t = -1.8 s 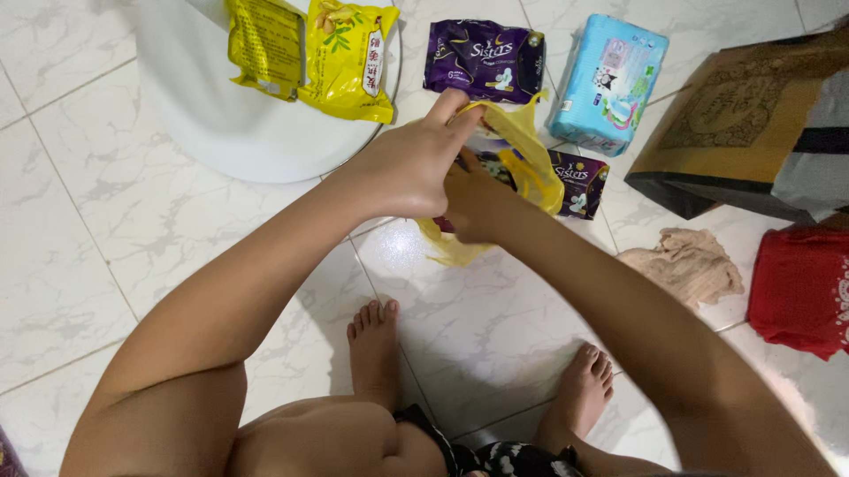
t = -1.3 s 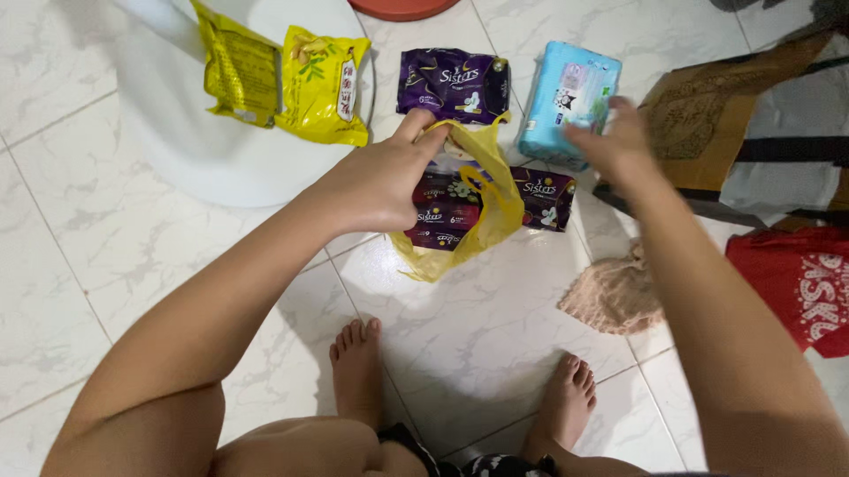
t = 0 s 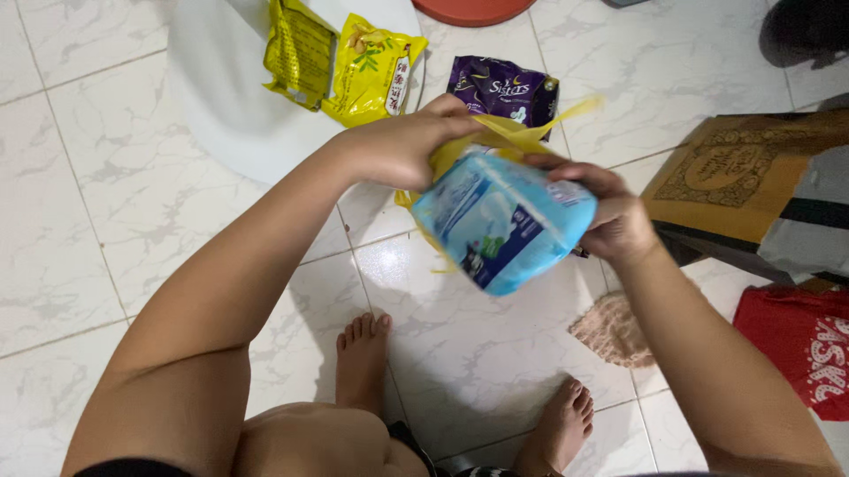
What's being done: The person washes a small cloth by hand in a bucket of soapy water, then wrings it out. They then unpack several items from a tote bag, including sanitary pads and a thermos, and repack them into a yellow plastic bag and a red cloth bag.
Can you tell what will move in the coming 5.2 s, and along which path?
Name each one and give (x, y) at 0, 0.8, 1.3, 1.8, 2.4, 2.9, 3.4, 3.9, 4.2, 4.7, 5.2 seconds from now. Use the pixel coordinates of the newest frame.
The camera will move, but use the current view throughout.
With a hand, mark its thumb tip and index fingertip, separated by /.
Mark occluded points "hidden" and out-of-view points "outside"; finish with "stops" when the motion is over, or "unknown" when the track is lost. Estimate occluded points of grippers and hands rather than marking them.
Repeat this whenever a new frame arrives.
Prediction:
yellow plastic bag: (471, 146) (499, 192) (513, 177) (520, 209) (517, 203) (515, 198) (521, 192) (508, 195) (485, 222) (507, 215) (511, 209)
light blue sanitary pad pack: (504, 220) (499, 145) (518, 156) stops
large purple Sisters pad pack: (504, 90) (504, 90) (504, 90) (504, 90) (504, 90) (504, 90) (495, 94) (641, 54) (570, 108) (497, 174) (505, 198)
left hand: (426, 179)/(482, 130) (424, 150)/(479, 113) (429, 127)/(436, 126) (437, 186)/(461, 176) (441, 196)/(469, 155) (429, 198)/(463, 160) (425, 205)/(467, 154) (423, 202)/(460, 141) (440, 197)/(474, 138) (431, 204)/(463, 130) (415, 201)/(464, 136)
right hand: (579, 211)/(553, 177) (542, 148)/(564, 114) (627, 188)/(596, 183) (543, 264)/(544, 223) (526, 220)/(526, 226) (545, 204)/(529, 186) (531, 107)/(564, 94) (654, 105)/(692, 73) (555, 196)/(547, 152) (507, 213)/(538, 167) (543, 219)/(566, 165)

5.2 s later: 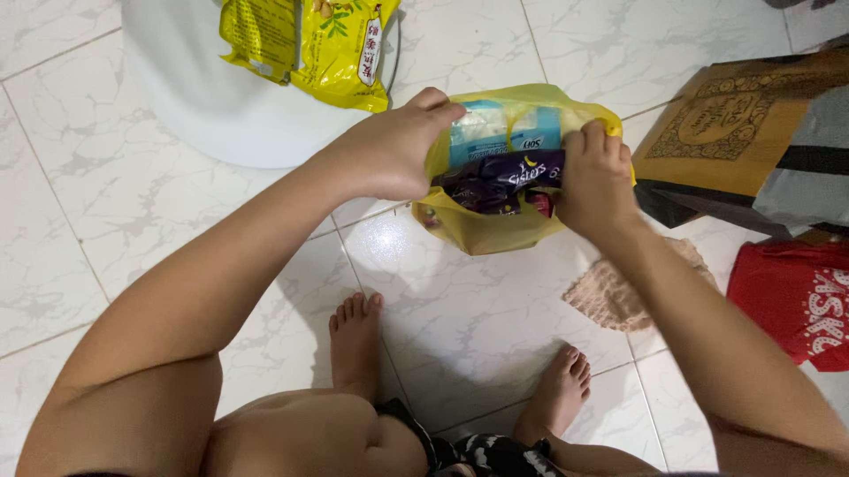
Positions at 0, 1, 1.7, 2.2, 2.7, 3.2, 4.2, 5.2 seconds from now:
yellow plastic bag: (511, 186) (510, 164) (520, 147) (500, 147) (478, 156) (463, 162) (460, 169) (515, 164)
small dark purple Sisters pad pack: (589, 185) (589, 185) (690, 130) (473, 202) (430, 218) (440, 193) (528, 207) (528, 207)
left hand: (409, 181)/(458, 110) (431, 164)/(476, 107) (416, 180)/(405, 185) (429, 168)/(438, 150) (438, 168)/(427, 170) (396, 135)/(401, 138) (429, 91)/(411, 97) (528, 148)/(555, 105)
right hand: (544, 194)/(568, 137) (642, 145)/(630, 131) (699, 202)/(715, 118) (520, 231)/(482, 193) (461, 228)/(430, 173) (486, 243)/(462, 194) (584, 168)/(523, 141) (629, 152)/(599, 115)

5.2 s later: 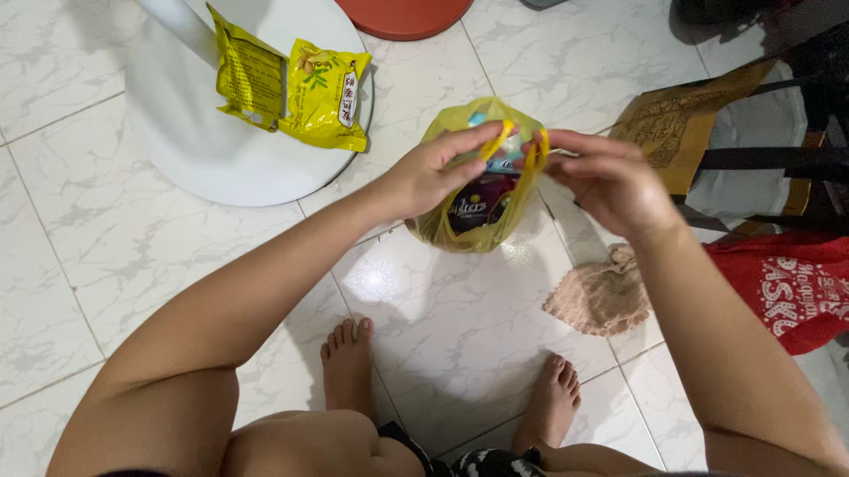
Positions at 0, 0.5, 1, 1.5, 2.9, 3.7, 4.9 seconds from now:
yellow plastic bag: (475, 183) (468, 195) (472, 197) (474, 191) (462, 193) (458, 192) (457, 189)
left hand: (484, 168)/(502, 130) (490, 171)/(482, 160) (485, 177)/(481, 168) (478, 177)/(467, 164) (479, 182)/(485, 170) (480, 175)/(475, 164) (467, 165)/(456, 158)
right hand: (569, 163)/(539, 135) (499, 179)/(496, 159) (495, 169)/(490, 164) (493, 167)/(512, 155) (515, 146)/(509, 152) (483, 177)/(487, 158) (469, 177)/(472, 159)

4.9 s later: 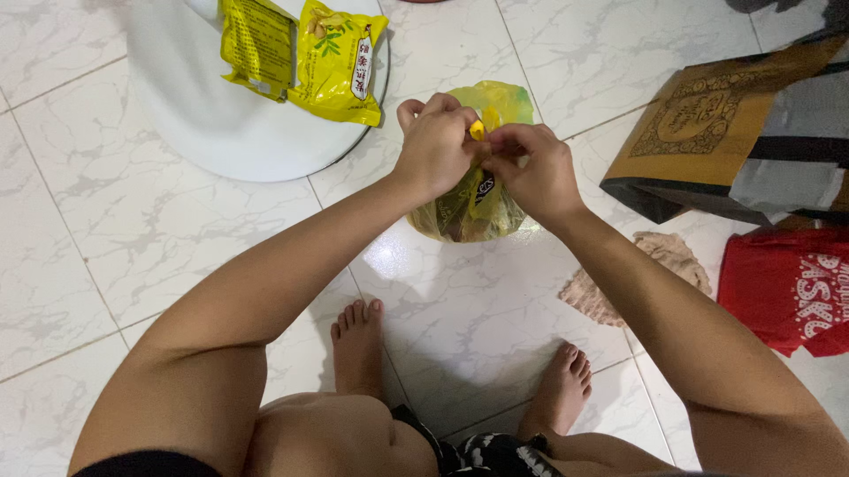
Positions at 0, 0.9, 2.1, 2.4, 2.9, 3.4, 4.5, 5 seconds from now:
yellow plastic bag: (474, 172) (472, 172) (464, 175) (463, 176) (463, 176) (461, 178) (469, 176) (469, 71)
left hand: (486, 147)/(475, 139) (472, 146)/(476, 140) (473, 145)/(472, 137) (473, 147)/(471, 138) (462, 143)/(468, 130) (475, 143)/(470, 135) (481, 200)/(504, 159) (477, 88)/(511, 51)
right hand: (487, 160)/(492, 141) (489, 157)/(495, 158) (480, 164)/(487, 157) (485, 165)/(492, 158) (481, 166)/(489, 156) (489, 171)/(494, 165) (500, 212)/(542, 159) (532, 196)/(575, 135)

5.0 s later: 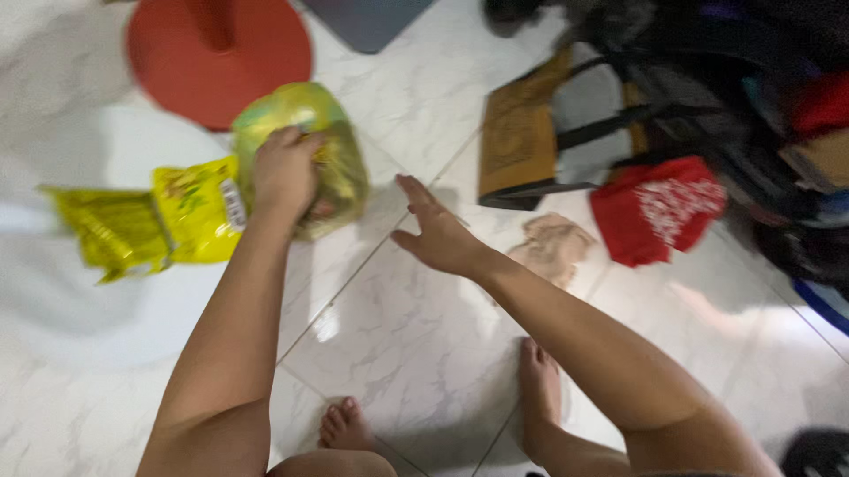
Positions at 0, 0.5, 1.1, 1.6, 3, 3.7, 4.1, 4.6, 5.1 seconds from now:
yellow plastic bag: (305, 159) (324, 169) (265, 149) stops
red cloth bag with white print: (657, 208) (657, 208) (607, 223) (644, 224) (414, 231) (387, 219) (385, 203) (398, 183) (413, 182)
left hand: (314, 172)/(325, 134) (331, 184)/(330, 138) (518, 226)/(507, 215) (571, 220)/(556, 211) (386, 246)/(405, 173) (388, 187)/(402, 135) (358, 171)/(365, 136) (393, 135)/(392, 122) (386, 153)/(384, 113)
right hand: (396, 235)/(404, 174) (584, 258)/(570, 207) (683, 203)/(720, 199) (721, 222)/(719, 211) (459, 276)/(438, 235) (474, 228)/(473, 200) (488, 208)/(488, 188) (462, 175)/(479, 132) (499, 159)/(506, 115)

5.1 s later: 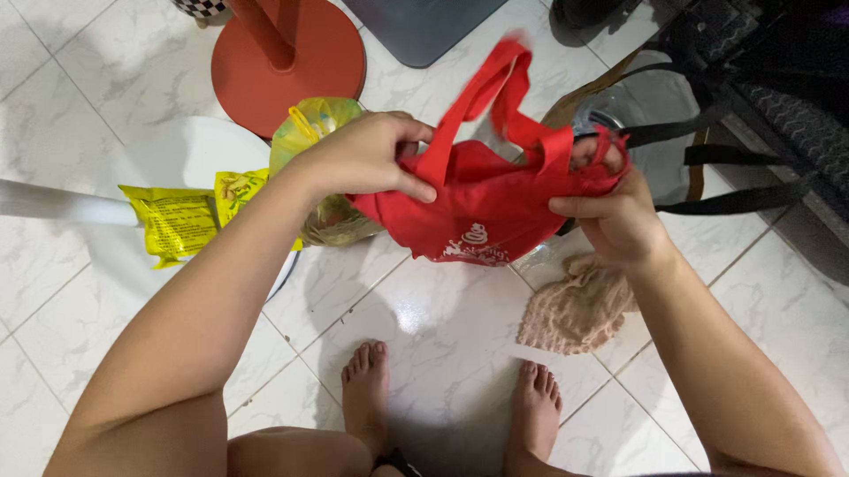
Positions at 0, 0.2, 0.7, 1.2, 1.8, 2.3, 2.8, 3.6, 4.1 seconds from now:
red cloth bag with white print: (478, 199) (482, 198) (476, 188) (456, 182) (484, 174) (474, 186) (454, 217) (447, 250) (475, 283)
left hand: (421, 192)/(427, 146) (423, 164)/(436, 136) (445, 209)/(475, 176) (433, 175)/(468, 136) (412, 210)/(411, 151) (459, 165)/(463, 164) (460, 178)/(453, 200) (457, 225)/(437, 233) (458, 268)/(444, 256)
right hand: (553, 205)/(567, 154) (579, 217)/(573, 150) (551, 133)/(549, 93) (486, 225)/(530, 97) (520, 154)/(514, 139) (489, 182)/(495, 154) (471, 240)/(469, 177) (461, 285)/(462, 230) (467, 275)/(483, 253)

